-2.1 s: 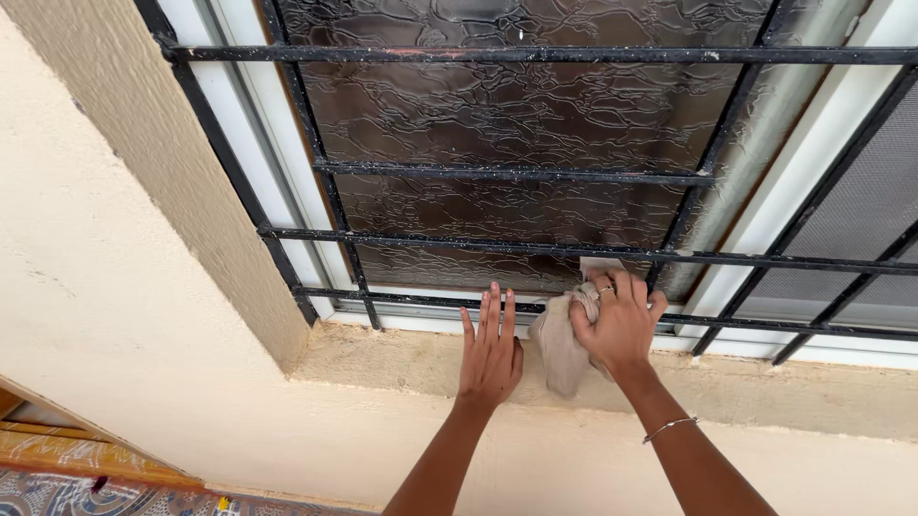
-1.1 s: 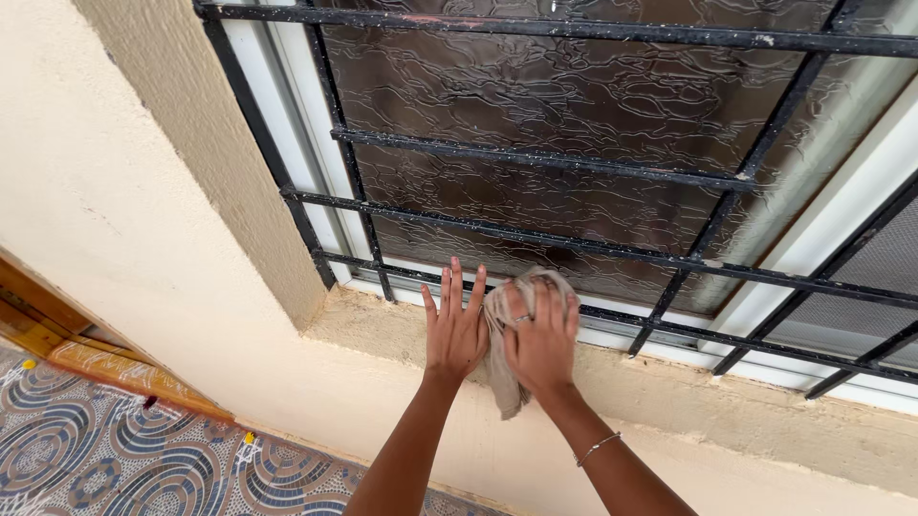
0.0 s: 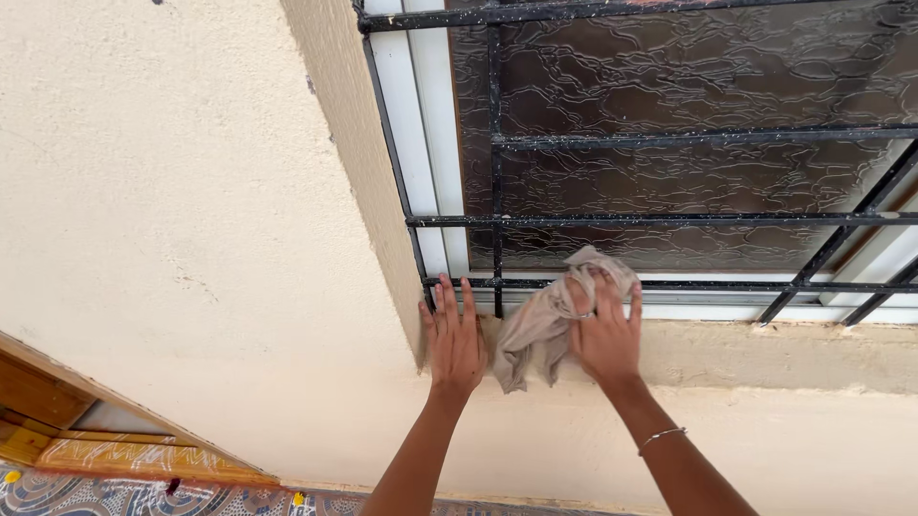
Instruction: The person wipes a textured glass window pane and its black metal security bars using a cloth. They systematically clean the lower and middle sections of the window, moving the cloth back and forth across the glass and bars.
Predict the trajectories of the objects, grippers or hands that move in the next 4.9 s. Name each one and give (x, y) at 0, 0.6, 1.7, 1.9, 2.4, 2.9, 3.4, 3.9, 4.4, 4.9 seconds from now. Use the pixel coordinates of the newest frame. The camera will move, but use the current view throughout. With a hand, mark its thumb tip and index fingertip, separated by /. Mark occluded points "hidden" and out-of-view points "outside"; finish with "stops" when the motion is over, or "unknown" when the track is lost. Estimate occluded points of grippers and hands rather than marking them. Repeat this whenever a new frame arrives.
beige cleaning cloth: (556, 312) (502, 297) (522, 308) (512, 301) (528, 247) (526, 236) (528, 258) (557, 245) (573, 250) (593, 249)
left hand: (471, 325)/(459, 281) (478, 332)/(464, 298) (468, 325)/(447, 286) (487, 306)/(468, 261) (448, 288)/(429, 243) (448, 288)/(435, 246) (451, 281)/(438, 234) (517, 249)/(476, 200) (500, 235)/(484, 200) (562, 259)/(534, 210)
right hand: (574, 314)/(573, 274) (502, 318)/(498, 301) (546, 300)/(538, 269) (522, 307)/(517, 273) (453, 241)/(453, 213) (466, 236)/(459, 195) (520, 261)/(523, 229) (554, 228)/(568, 196) (551, 253)/(544, 206) (562, 264)/(577, 209)

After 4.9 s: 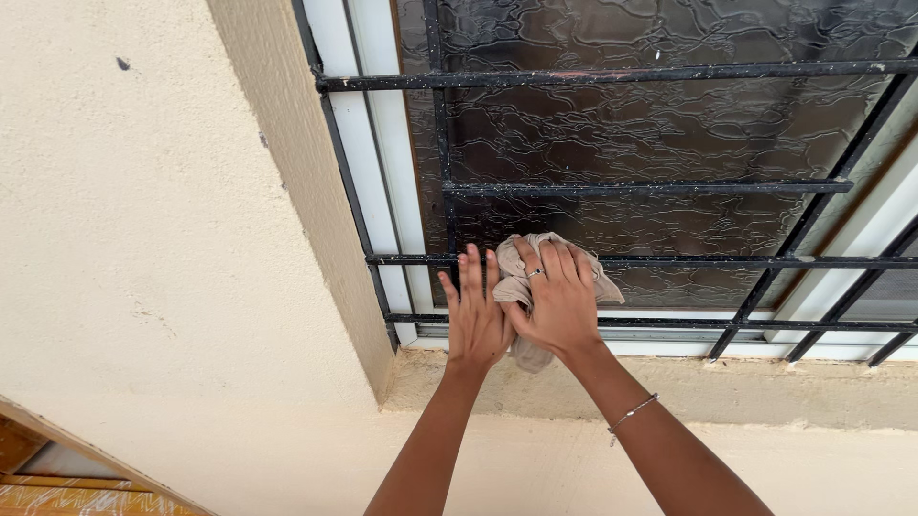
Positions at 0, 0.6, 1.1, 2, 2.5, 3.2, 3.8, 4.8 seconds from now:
beige cleaning cloth: (539, 284) (602, 282) (620, 294) (693, 270) (684, 249) (799, 330) (761, 291) (759, 291)
left hand: (514, 293)/(487, 248) (523, 288)/(505, 247) (525, 289)/(505, 248) (527, 286)/(504, 247) (569, 272)/(522, 234) (697, 282)/(666, 229) (703, 262)/(683, 217) (708, 269)/(684, 223)
right hand: (512, 298)/(524, 247) (615, 263)/(601, 226) (608, 264)/(605, 247) (669, 276)/(677, 248) (656, 261)/(663, 239) (828, 264)/(840, 257) (798, 213)/(805, 200) (799, 239)/(798, 215)

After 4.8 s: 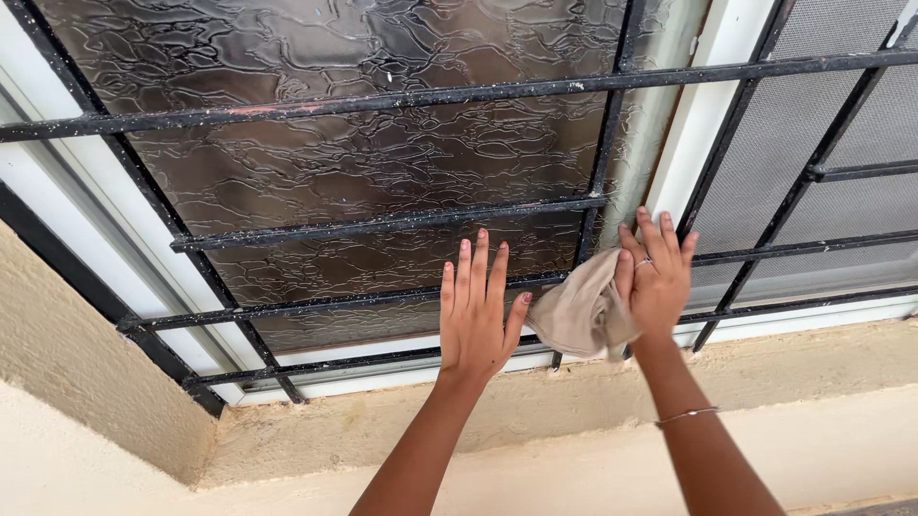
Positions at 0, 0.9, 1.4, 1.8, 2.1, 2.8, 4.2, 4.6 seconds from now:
beige cleaning cloth: (588, 304) (488, 318) (449, 323) (425, 324) (437, 341) (279, 349) (267, 404) (299, 426)
left hand: (527, 291)/(501, 244) (342, 300)/(315, 258) (348, 300)/(323, 260) (361, 307)/(332, 261) (285, 331)/(253, 290) (257, 369)/(209, 334) (266, 396)/(215, 356) (258, 403)/(205, 359)
right hand: (617, 248)/(615, 223) (488, 310)/(504, 276) (491, 289)/(473, 254) (448, 285)/(435, 251) (449, 304)/(441, 267) (296, 336)/(263, 304) (285, 378)/(273, 344) (319, 399)/(285, 363)

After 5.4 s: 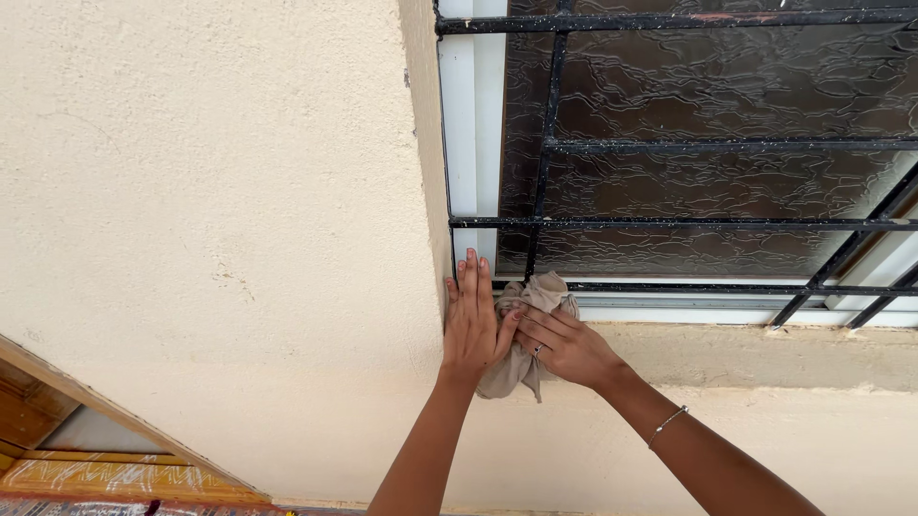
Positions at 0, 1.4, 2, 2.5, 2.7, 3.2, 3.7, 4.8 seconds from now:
beige cleaning cloth: (522, 335) (553, 211) (507, 222) (545, 260) (532, 224) (530, 236) (611, 189) (651, 189)
left hand: (518, 306)/(479, 261) (525, 302)/(466, 255) (480, 332)/(415, 290) (522, 306)/(463, 257) (546, 279)/(489, 226) (524, 289)/(463, 243) (607, 208)/(561, 146) (629, 182)/(600, 124)
right hand: (537, 336)/(524, 325) (580, 186)/(573, 136) (522, 211)/(495, 181) (523, 237)/(512, 189) (529, 240)/(500, 198) (540, 248)/(497, 214) (591, 162)/(601, 117) (632, 173)/(632, 123)

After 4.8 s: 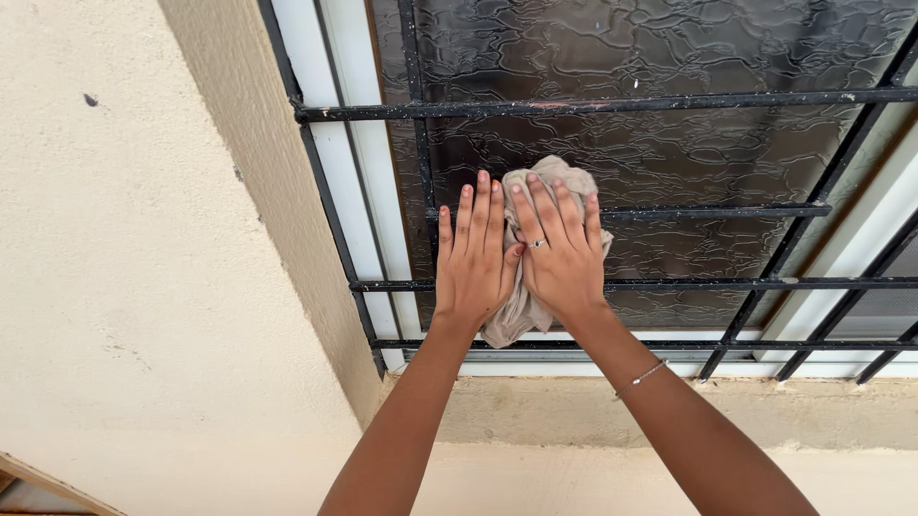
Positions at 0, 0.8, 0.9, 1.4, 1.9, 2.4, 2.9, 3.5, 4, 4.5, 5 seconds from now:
beige cleaning cloth: (539, 247) (634, 228) (655, 242) (722, 236) (753, 250) (752, 284) (844, 315) (735, 259) (741, 249) (649, 256) (566, 260)
left hand: (521, 239)/(493, 187) (607, 253)/(579, 191) (609, 254)/(580, 194) (606, 244)/(573, 189) (621, 238)/(578, 183) (726, 270)/(700, 207) (684, 245)/(650, 184) (638, 220)/(612, 164) (522, 238)/(505, 186) (455, 257)/(442, 217) (449, 260)/(421, 221)
right hand: (524, 232)/(517, 188) (623, 230)/(634, 191) (671, 218)/(687, 173) (736, 245)/(765, 198) (806, 252)/(806, 207) (759, 258)/(790, 231) (888, 257)/(866, 230) (720, 202)/(709, 187) (682, 198)/(676, 190) (616, 212)/(617, 194) (556, 218)/(567, 193)

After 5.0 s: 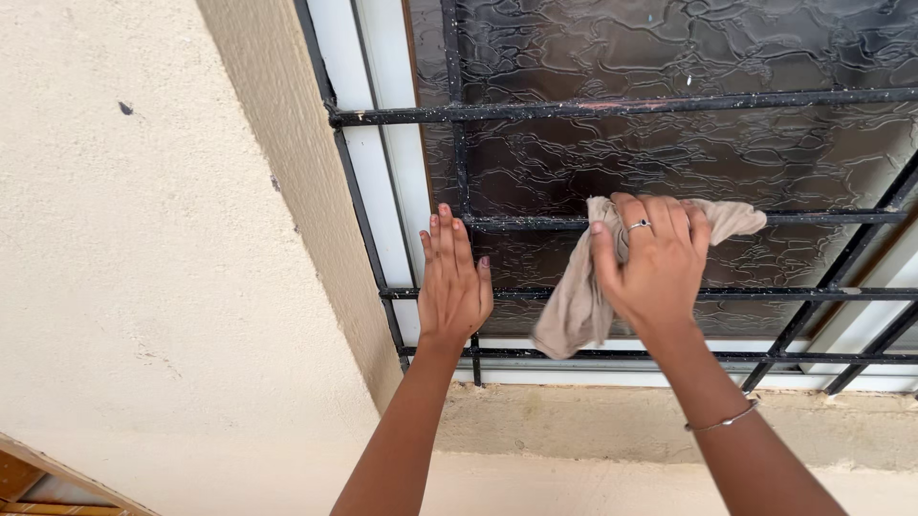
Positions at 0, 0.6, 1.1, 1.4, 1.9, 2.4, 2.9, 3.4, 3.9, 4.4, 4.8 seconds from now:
beige cleaning cloth: (610, 261) (444, 250) (480, 253) (453, 225) (516, 136) (541, 136) (560, 145) (733, 161) (861, 154) (870, 239) (902, 176)
left hand: (480, 260)/(453, 219) (499, 273)/(458, 222) (499, 256)/(454, 210) (494, 255)/(463, 204) (466, 179)/(434, 125) (478, 182)/(460, 112) (523, 174)/(502, 110) (575, 165)/(549, 95) (698, 150)/(695, 72) (696, 148)/(689, 79) (701, 135)/(688, 64)
right hand: (600, 217)/(611, 191) (448, 203)/(438, 151) (484, 201)/(476, 176) (456, 215)/(438, 173) (493, 150)/(474, 81) (499, 141)/(495, 79) (530, 114)/(530, 64) (756, 113)/(772, 66) (889, 106)/outside outside (909, 206)/(901, 132)

